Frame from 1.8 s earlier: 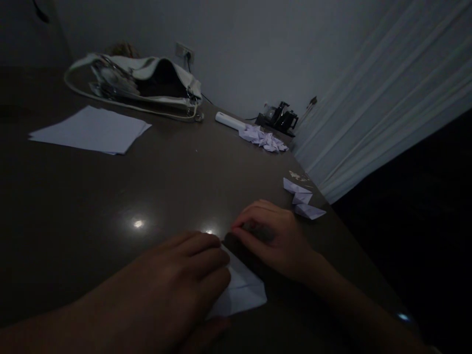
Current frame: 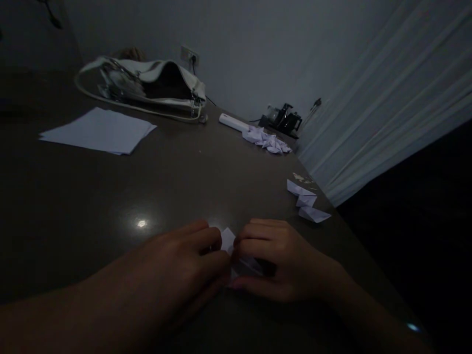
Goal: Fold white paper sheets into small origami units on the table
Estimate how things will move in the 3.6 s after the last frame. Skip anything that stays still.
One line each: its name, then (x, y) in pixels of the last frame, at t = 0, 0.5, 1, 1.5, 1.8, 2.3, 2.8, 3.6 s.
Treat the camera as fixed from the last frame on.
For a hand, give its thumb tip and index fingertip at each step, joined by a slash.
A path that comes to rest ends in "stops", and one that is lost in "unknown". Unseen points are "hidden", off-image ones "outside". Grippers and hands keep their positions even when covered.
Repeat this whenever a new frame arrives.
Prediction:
left hand: (222, 266)/(222, 281) (220, 251)/(222, 273) (218, 252)/(218, 264) (209, 244)/(215, 255) (201, 247)/(214, 256) (197, 251)/(223, 263) (201, 272)/(213, 277) unknown
right hand: (233, 289)/(237, 267) (230, 282)/(236, 269) (228, 267)/(232, 261) (234, 259)/(239, 256) (235, 258)/(242, 254) (240, 253)/(235, 260) (250, 259)/(231, 271) (249, 247)/(244, 241)

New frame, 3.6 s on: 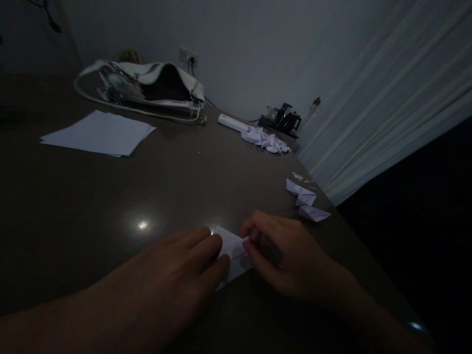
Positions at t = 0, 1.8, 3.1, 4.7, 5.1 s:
folded white paper sheet: (233, 258) (230, 263) (224, 273) (231, 252) (231, 268)
right hand: (248, 247)/(243, 241) (253, 231)/(252, 230) (237, 280)/(238, 275) (224, 306)/(233, 317) (260, 223)/(260, 224)

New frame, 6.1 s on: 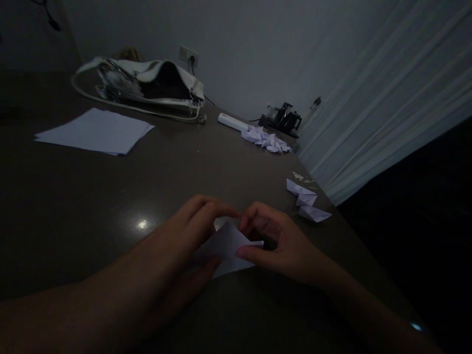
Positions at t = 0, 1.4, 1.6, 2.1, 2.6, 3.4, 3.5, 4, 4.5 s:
folded white paper sheet: (226, 250) (228, 240) (227, 239) (231, 235) (233, 233) (228, 232) (229, 232) (234, 233) (242, 224)
left hand: (210, 252)/(235, 226) (217, 254)/(234, 216) (220, 252)/(236, 215) (222, 247)/(236, 216) (222, 246)/(237, 218) (229, 242)/(238, 235) (231, 240)/(236, 237) (235, 236)/(237, 250) (235, 247)/(240, 224)
right hand: (237, 259)/(243, 232) (242, 250)/(233, 196) (242, 249)/(234, 196) (243, 250)/(234, 190) (241, 250)/(233, 190) (244, 227)/(242, 220) (244, 226)/(243, 219) (248, 221)/(247, 216) (257, 209)/(257, 208)

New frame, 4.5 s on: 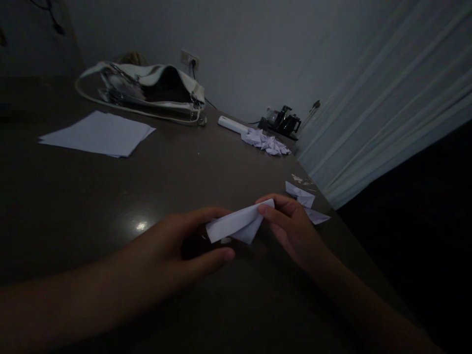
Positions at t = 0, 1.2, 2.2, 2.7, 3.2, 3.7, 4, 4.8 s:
folded white paper sheet: (242, 222) (244, 224) (241, 225) (233, 243) (227, 242) (226, 245) (224, 247) (211, 269)
right hand: (256, 209)/(256, 208) (258, 214)/(257, 211) (253, 214)/(252, 206) (242, 228)/(243, 211) (246, 217)/(250, 217) (241, 221)/(241, 226) (241, 222)/(239, 227) (229, 242)/(235, 253)

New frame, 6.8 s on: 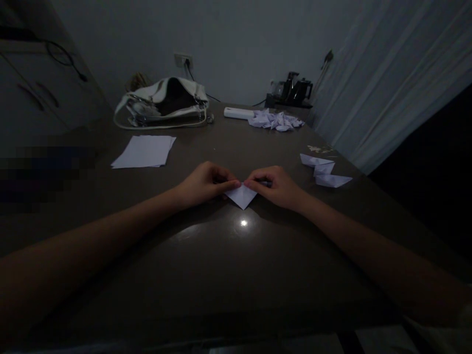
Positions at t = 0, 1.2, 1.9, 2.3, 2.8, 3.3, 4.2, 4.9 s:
folded white paper sheet: (242, 195) (248, 180) (252, 202) (249, 208) stops
left hand: (242, 186)/(236, 192) (240, 179)/(236, 177) (244, 202)/(248, 201) (245, 207)/(247, 205) (247, 210)/(248, 203) (249, 219)/(246, 203) (248, 212)/(250, 203) (247, 219)/(250, 202)
right hand: (244, 183)/(248, 192) (254, 173)/(255, 179) (256, 189)/(251, 193) (251, 190)/(247, 189) (253, 206)/(256, 207) (258, 212)/(260, 213) (255, 214)/(256, 214) (258, 200)/(255, 199)

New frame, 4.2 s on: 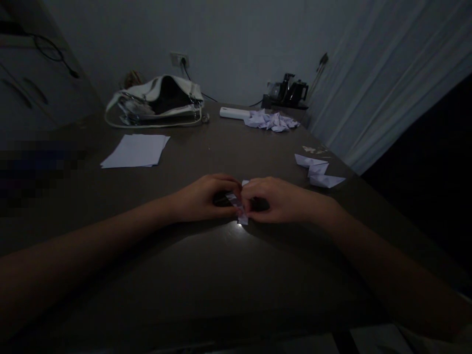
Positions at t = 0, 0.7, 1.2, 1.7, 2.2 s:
right hand: (249, 215)/(250, 215) (252, 201)/(249, 200) (250, 200)/(253, 199) (253, 185)/(254, 185) (252, 189)/(254, 189)

